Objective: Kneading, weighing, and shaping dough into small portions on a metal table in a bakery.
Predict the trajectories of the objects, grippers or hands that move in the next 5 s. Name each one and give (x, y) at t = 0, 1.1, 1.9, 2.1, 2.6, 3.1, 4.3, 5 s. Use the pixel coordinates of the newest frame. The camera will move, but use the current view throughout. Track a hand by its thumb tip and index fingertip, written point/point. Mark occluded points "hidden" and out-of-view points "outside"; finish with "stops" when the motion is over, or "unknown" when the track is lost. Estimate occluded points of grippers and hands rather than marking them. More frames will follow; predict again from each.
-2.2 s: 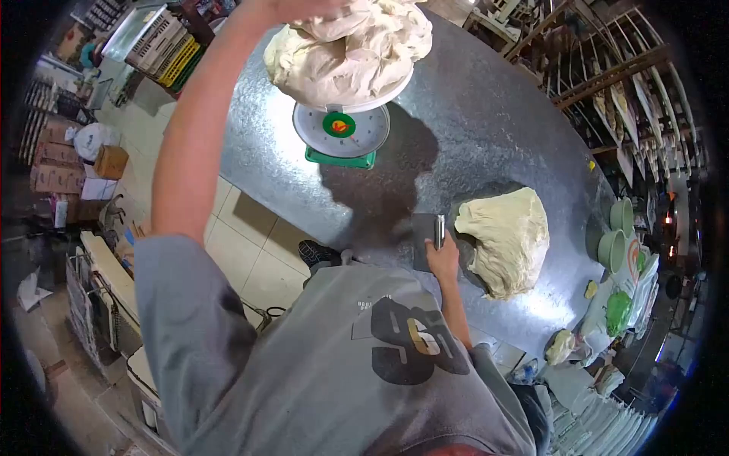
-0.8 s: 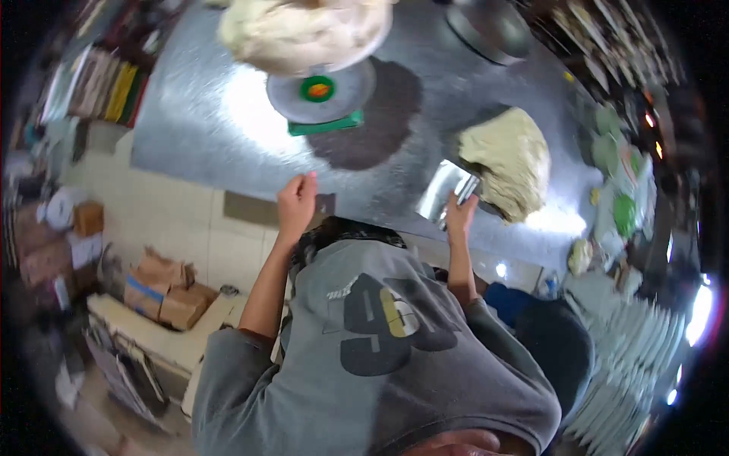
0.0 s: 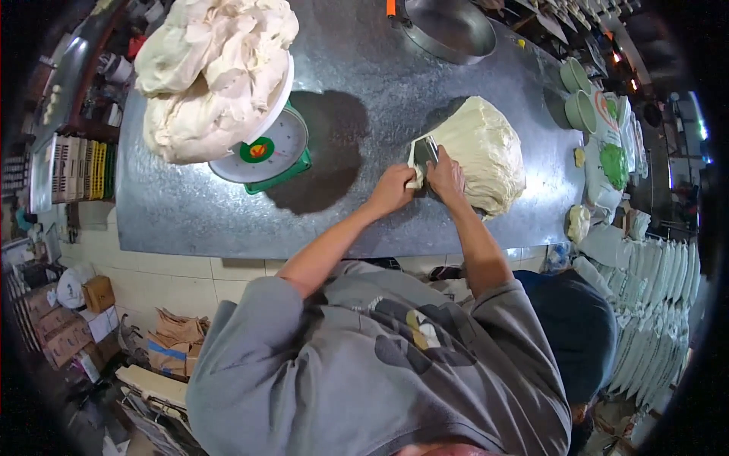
metal dough scraper: (426, 152) (404, 211) (408, 213) (408, 212) (412, 209) (392, 217) stops
large mass of pale dough: (213, 78) (213, 78) (213, 78) (213, 78) (213, 78) (213, 78) (133, 168) (141, 193)
left hand: (411, 185)/(412, 181) (143, 73)/(111, 19) (249, 248)/(256, 253) (250, 235)/(260, 247) (205, 174)/(195, 168) (159, 55)/(138, 38) (130, 189)/(119, 169) (134, 149)/(149, 170)
right hand: (429, 162)/(437, 153) (403, 211)/(417, 204) (413, 206)/(428, 193) (412, 207)/(429, 196) (417, 206)/(430, 200) (312, 98)/(332, 73) (132, 197)/(140, 176) (134, 155)/(155, 169)

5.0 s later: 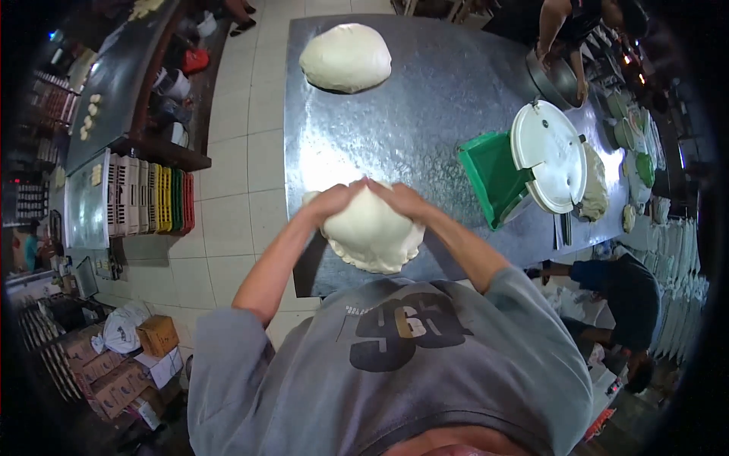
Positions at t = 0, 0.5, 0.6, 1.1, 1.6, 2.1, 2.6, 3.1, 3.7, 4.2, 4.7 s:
large mass of pale dough: (369, 226) (494, 134) (400, 138) (369, 186) (364, 172) (434, 88) (378, 210) (368, 176) (394, 127) (390, 220) (372, 187)
left hand: (364, 172)/(365, 198) (437, 172)/(439, 50) (403, 228)/(381, 195) (325, 158)/(305, 141) (394, 139)/(377, 121) (385, 155)/(323, 87) (346, 192)/(322, 189) (390, 136)/(372, 116) (384, 198)/(342, 122) (364, 211)/(337, 205) (353, 212)/(311, 201)
right hand: (368, 179)/(375, 197) (603, 128)/(550, 32) (437, 212)/(451, 171) (401, 146)/(413, 128) (398, 163)/(401, 157) (475, 147)/(480, 108) (404, 179)/(416, 172) (408, 190)/(432, 183) (436, 169)/(440, 119) (403, 221)/(412, 198) (417, 193)/(442, 175)

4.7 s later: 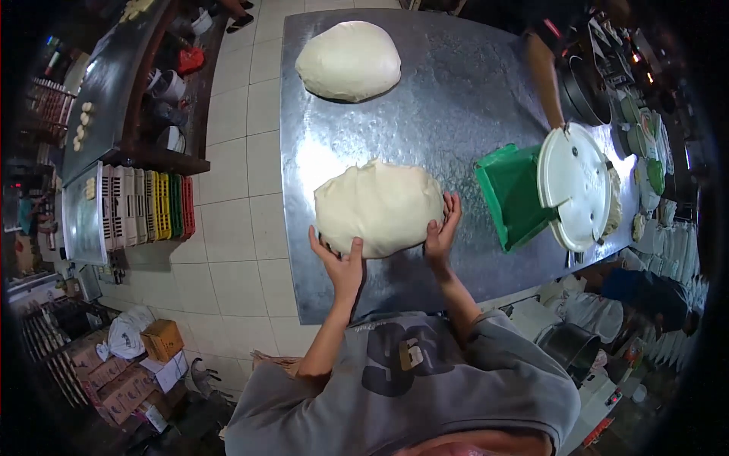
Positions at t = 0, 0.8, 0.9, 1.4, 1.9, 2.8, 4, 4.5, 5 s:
metal dough scraper: (574, 258) (574, 258) (574, 258) (574, 258) (574, 258) (588, 241) (622, 162) (638, 181) (623, 182)
large mass of pale dough: (379, 209) (370, 183) (369, 181) (354, 193) (360, 185) stops
large lump of yellowish dough: (615, 199) (615, 199) (615, 199) (615, 199) (615, 199) (615, 199) (593, 199) (617, 205) (588, 209)
left hand: (359, 240)/(313, 227) (328, 188)/(303, 176) (320, 184)/(313, 175) (236, 243)/(284, 197) (330, 191)/(283, 155) (430, 273)/(416, 269) (605, 177)/(600, 167) (619, 226)/(621, 215) (603, 200)/(595, 189)
right hand: (429, 217)/(456, 196) (430, 164)/(429, 154) (424, 157)/(414, 148) unknown

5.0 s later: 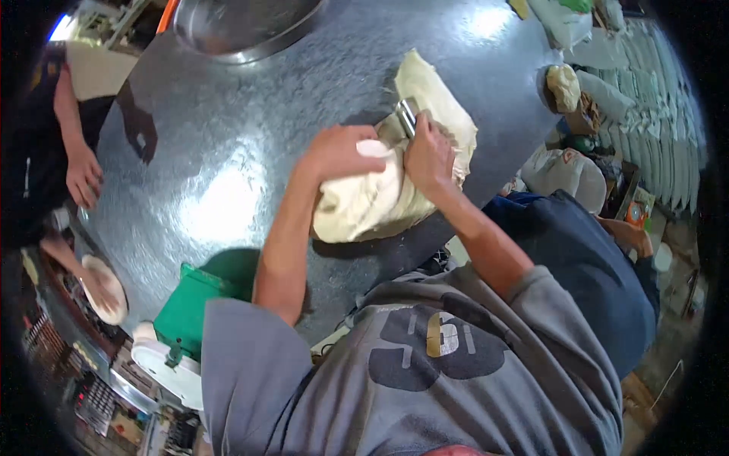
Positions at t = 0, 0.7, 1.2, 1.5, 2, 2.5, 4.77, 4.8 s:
metal dough scraper: (399, 122) (433, 195) (438, 204) (397, 223) hidden hidden (110, 383) (114, 402)
large lump of yellowish dough: (376, 188) (362, 224) (341, 262) (348, 268) (365, 243) (217, 312) (180, 362) (182, 365)
left hand: (380, 175)/(373, 144) (402, 213)/(400, 170) (340, 337)/(334, 325) (333, 325)/(312, 332) (359, 337)/(335, 313) outside (125, 436)/(121, 434) (121, 441)/(119, 440)
right hand: (411, 145)/(416, 126) (434, 204)/(439, 184) (443, 185)/(452, 162) (424, 209)/(430, 190) (361, 274)/(352, 260) (234, 379)/(205, 356) (135, 424)/(97, 396) (159, 422)/(118, 393)

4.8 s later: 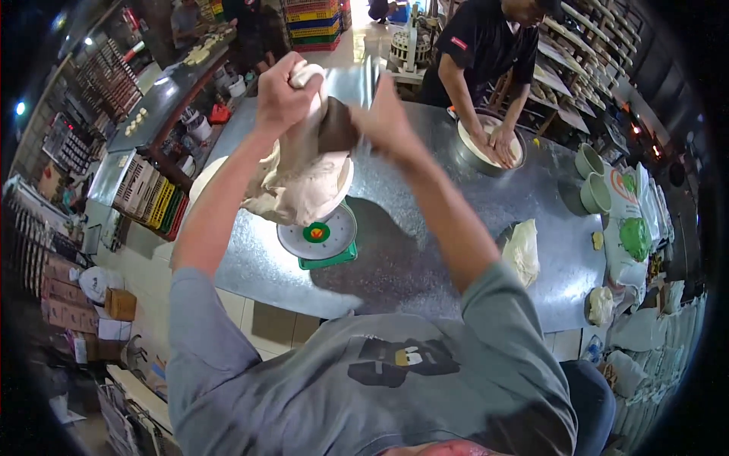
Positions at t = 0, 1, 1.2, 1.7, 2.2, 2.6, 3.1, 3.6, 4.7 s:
metal dough scraper: (357, 89) (316, 241) (328, 69) (245, 218) (477, 275) (511, 346) (499, 320) (444, 272) (462, 273)
large lump of yellowish dough: (301, 176) (282, 161) (291, 170) (299, 169) stops
stretchy strip of dough: (305, 80) (228, 37) (248, 27) (258, 26) (405, 40) (566, 171) (506, 264) stops
left hand: (316, 74)/(303, 73) (228, 3)/(234, 6) outside outside (455, 75)/(453, 63) (557, 201)/(564, 182) (360, 298)/(353, 291) (364, 311)/(361, 309) (285, 253)/(290, 258)
right hand: (353, 118)/(367, 96) (330, 174)/(316, 133) (320, 97)/(320, 94) (279, 197)/(269, 189) (473, 285)/(488, 268) (515, 343)/(525, 341) (493, 314)/(493, 316) (445, 265)/(444, 263) (469, 269)/(466, 266)

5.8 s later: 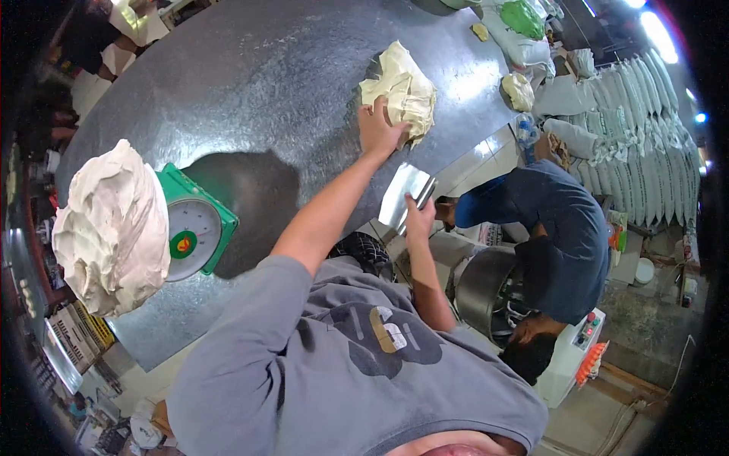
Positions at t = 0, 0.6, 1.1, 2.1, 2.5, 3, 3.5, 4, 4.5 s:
metal dough scraper: (407, 196) (373, 131) (380, 131) (329, 199) (341, 161) (333, 174) (336, 181) stops
green dial scale with white tray: (189, 228) (189, 228) (189, 228) (189, 228) (189, 228) (195, 230) (220, 231) (146, 232) (146, 232)
large lump of yellowish dough: (111, 230) (111, 230) (111, 230) (111, 230) (111, 230) (111, 230) (157, 176) (52, 335) (144, 308)
small bit of dough: hidden (355, 149) (337, 195) hidden hidden hidden hidden hidden hidden
left hand: (402, 122)/(387, 105) (356, 157)/(350, 151) (333, 202)/(323, 197) (141, 325)/(160, 338) (177, 354)/(189, 361) (131, 251)/(135, 233) (110, 245)/(109, 202) (127, 261)/(111, 208) (173, 348)/(171, 347)
right hand: (408, 194)/(414, 189) (378, 141)/(376, 122) (376, 139)/(382, 120) (323, 191)/(336, 187) (341, 157)/(350, 149) (319, 151)/(324, 139) (267, 54)/(256, 62) (40, 220)/(68, 166) (167, 380)/(154, 356)

